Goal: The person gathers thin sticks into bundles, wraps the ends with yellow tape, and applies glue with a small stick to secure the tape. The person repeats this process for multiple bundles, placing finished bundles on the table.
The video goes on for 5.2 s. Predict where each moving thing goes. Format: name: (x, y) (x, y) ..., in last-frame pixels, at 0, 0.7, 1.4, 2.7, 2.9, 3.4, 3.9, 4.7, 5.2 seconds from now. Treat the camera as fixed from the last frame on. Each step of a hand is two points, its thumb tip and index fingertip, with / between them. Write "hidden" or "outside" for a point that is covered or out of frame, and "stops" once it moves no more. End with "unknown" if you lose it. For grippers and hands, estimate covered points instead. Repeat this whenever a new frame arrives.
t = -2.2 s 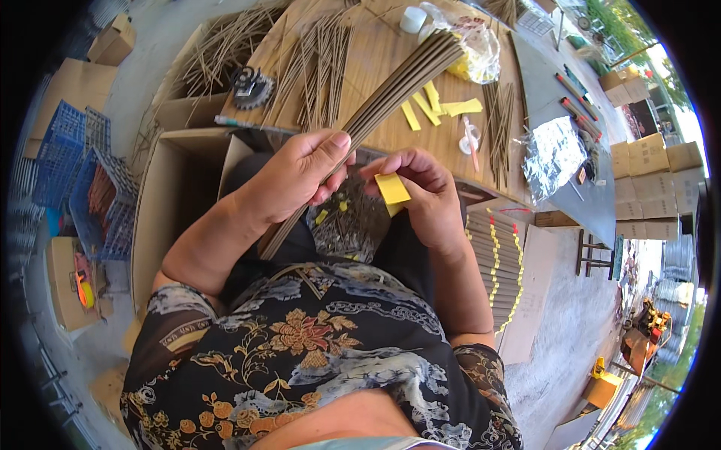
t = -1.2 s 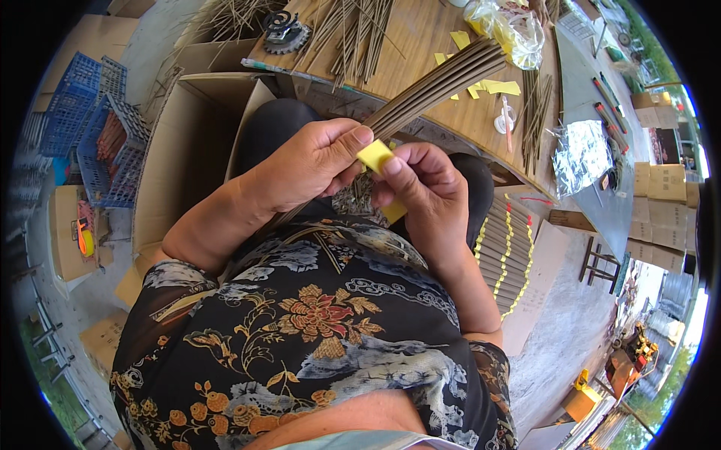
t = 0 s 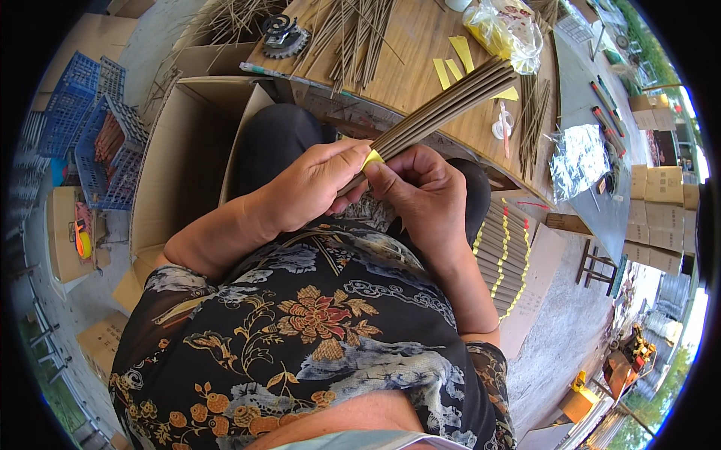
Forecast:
bundle of thin brown sticks: (377, 152) (381, 155) (384, 145) (423, 177) (422, 184) (428, 198) (432, 174) (431, 170) (431, 180)
yellow paper tape strip: (372, 160) (378, 160) (377, 155) (390, 167) (382, 165) (381, 178) (386, 179) (388, 169) (387, 189)
left hand: (361, 139)/(382, 173) (370, 143)/(376, 183) (368, 140)/(382, 170) (403, 177)/(394, 121) (401, 179)/(398, 132) (403, 190)/(413, 218) (408, 186)/(404, 182) (409, 182)/(411, 170) (398, 188)/(409, 165)
right hand: (375, 169)/(383, 178) (376, 173)/(385, 183) (387, 157)/(408, 163) (405, 207)/(396, 178) (407, 213)/(397, 178) (397, 204)/(406, 176) (417, 173)/(411, 166) (418, 174)/(412, 159) (409, 188)/(415, 166)

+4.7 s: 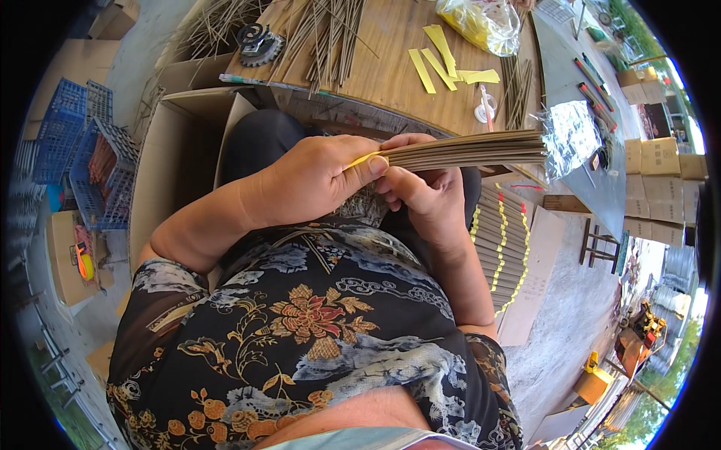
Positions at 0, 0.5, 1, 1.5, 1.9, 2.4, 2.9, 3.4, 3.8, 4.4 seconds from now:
bundle of thin brown sticks: (406, 157) (407, 168) (406, 167) (407, 152) (411, 141) (404, 142) (403, 146) (410, 146) (407, 135) (468, 126)
yellow paper tape strip: (363, 161) (364, 181) (371, 189) (382, 181) (390, 173) (388, 150) (384, 155) (388, 154) (389, 157) (427, 144)
left hand: (383, 171)/(387, 159) (374, 178)/(384, 155) (367, 184)/(392, 141) (369, 172)/(386, 134) (376, 158)/(392, 126) (371, 162)/(390, 127) (376, 173)/(397, 137) (389, 161)/(395, 170) (391, 151)/(389, 169) (421, 163)/(422, 155)
right hand: (392, 162)/(387, 148) (385, 178)/(391, 155) (389, 176)/(393, 156) (398, 156)/(393, 161) (396, 152)/(397, 136) (385, 165)/(388, 140) (388, 165)/(390, 147) (389, 177)/(401, 146) (439, 130)/(426, 92) (502, 82)/(496, 98)

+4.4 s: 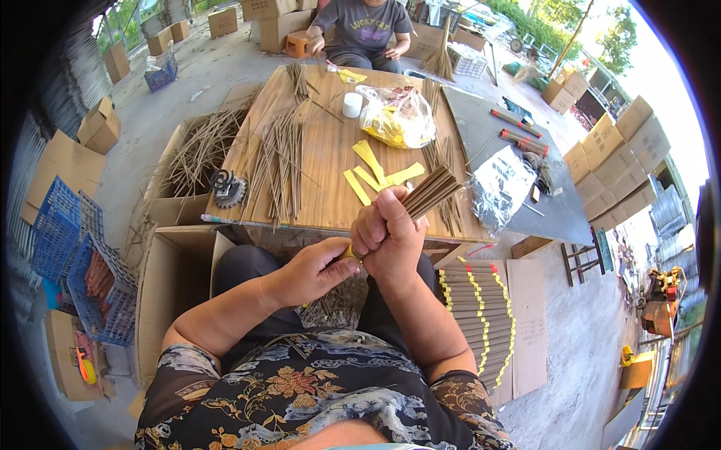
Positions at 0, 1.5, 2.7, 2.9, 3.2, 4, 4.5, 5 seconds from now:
bundle of thin brown sticks: (377, 231) (346, 175) (349, 177) (350, 176) (349, 176) (390, 204) stops
yellow paper tape strip: (351, 253) (349, 179) (352, 181) (353, 181) (352, 182) (395, 203) stops
flat wooden glue applicator: hidden (430, 212) (426, 216) (425, 212) (423, 212) (408, 215) (409, 212) (416, 212)
small cup of white glue: (414, 207) (414, 207) (414, 207) (413, 207) (410, 208) (400, 203) stops
left hand: (355, 267)/(357, 261) (339, 172)/(355, 176) (344, 174)/(357, 177) (344, 175)/(357, 177) (344, 175)/(357, 178) (391, 196)/(399, 202) stops
right hand: (386, 191)/(385, 204) (442, 216)/(443, 215) (432, 214)/(434, 217) (430, 213)/(432, 216) (428, 214)/(429, 216) (414, 216)/(412, 214) (417, 214)/(417, 214) (426, 211)/(427, 211)

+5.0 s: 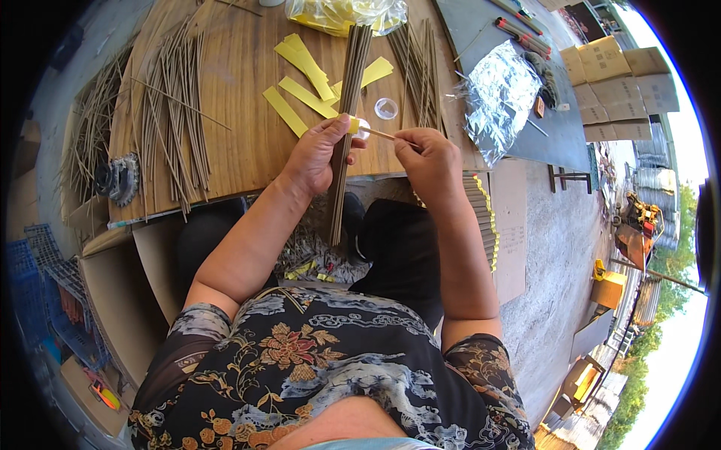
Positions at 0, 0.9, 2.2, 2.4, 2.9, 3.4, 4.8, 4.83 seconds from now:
bundle of thin brown sticks: (345, 129) (304, 117) (258, 134) (256, 131) (257, 130) (261, 128) (276, 124) (277, 125)
yellow paper tape strip: (351, 125) (307, 109) (256, 119) (256, 117) (258, 118) (263, 118) (279, 122) (279, 122)
flat wooden glue applicator: (384, 135) (383, 124) (280, 133) (282, 135) (292, 129) (282, 136) (360, 116) (359, 116)
left hand: (343, 116)/(356, 123) (291, 100)/(319, 106) (234, 111)/(281, 113) (233, 113)/(278, 114) (234, 109)/(282, 110) (240, 110)/(283, 112) (255, 111)/(291, 122) (256, 111)/(291, 123)
right hand: (401, 142)/(401, 138) (422, 148)/(413, 143) (341, 143)/(330, 144) (343, 145)/(331, 145) (346, 160)/(344, 144) (337, 169)/(335, 146) (382, 144)/(386, 135) (377, 143)/(381, 134)

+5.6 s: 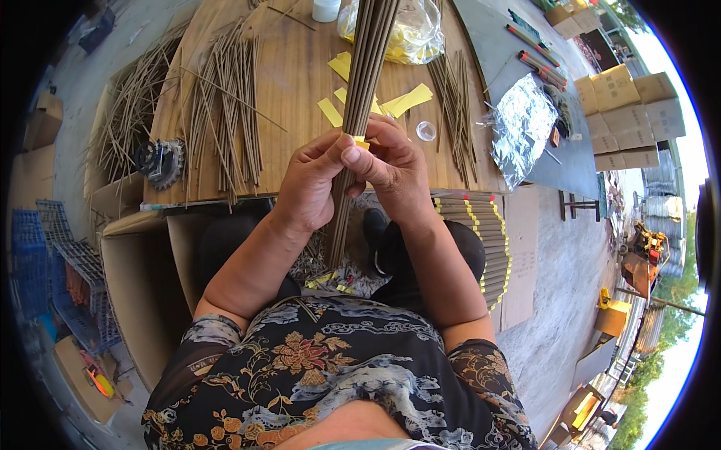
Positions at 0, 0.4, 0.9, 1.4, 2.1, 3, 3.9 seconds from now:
bundle of thin brown sticks: (354, 133) (346, 138) (347, 147) (337, 148) (322, 145) (315, 144) (310, 136)
yellow paper tape strip: (359, 143) (348, 152) (347, 153) (335, 162) (323, 151) (317, 132) (308, 145)
left hand: (342, 136)/(365, 140) (330, 142)/(357, 149) (330, 139)/(370, 150) (323, 143)/(348, 149) (308, 138)/(342, 142) (298, 121)/(336, 127) (328, 143)/(330, 143)
right hand: (350, 154)/(348, 128) (353, 158)/(344, 135) (359, 159)/(352, 141) (348, 153)/(343, 156) (373, 187)/(365, 190) (361, 218)/(366, 230) (309, 225)/(326, 217)

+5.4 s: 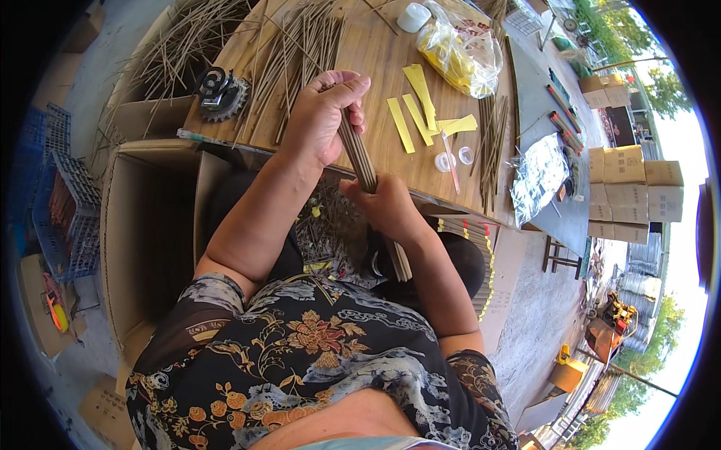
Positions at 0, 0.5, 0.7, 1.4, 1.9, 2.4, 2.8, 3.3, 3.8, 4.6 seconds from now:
bundle of thin brown sticks: (367, 178) (366, 188) (363, 187) (368, 187) (367, 183) (383, 178) (368, 180) (370, 180) (365, 179) (385, 172)
left hand: (365, 77)/(366, 78) (363, 71)/(369, 76) (352, 67)/(359, 76) (358, 66)/(373, 74) (377, 87)/(393, 88) (366, 85)/(381, 72) (391, 105)/(399, 99) (378, 89)/(381, 92) (339, 63)/(366, 63) (421, 138)/(416, 135)
right hand: (344, 189)/(353, 202) (341, 196)/(353, 209) (338, 196)/(353, 207) (359, 192)/(347, 212) (336, 187)/(340, 198) (358, 168)/(365, 169) (346, 183)/(349, 179) (349, 175)/(357, 169) (344, 172)/(353, 174) (367, 176)/(379, 161)

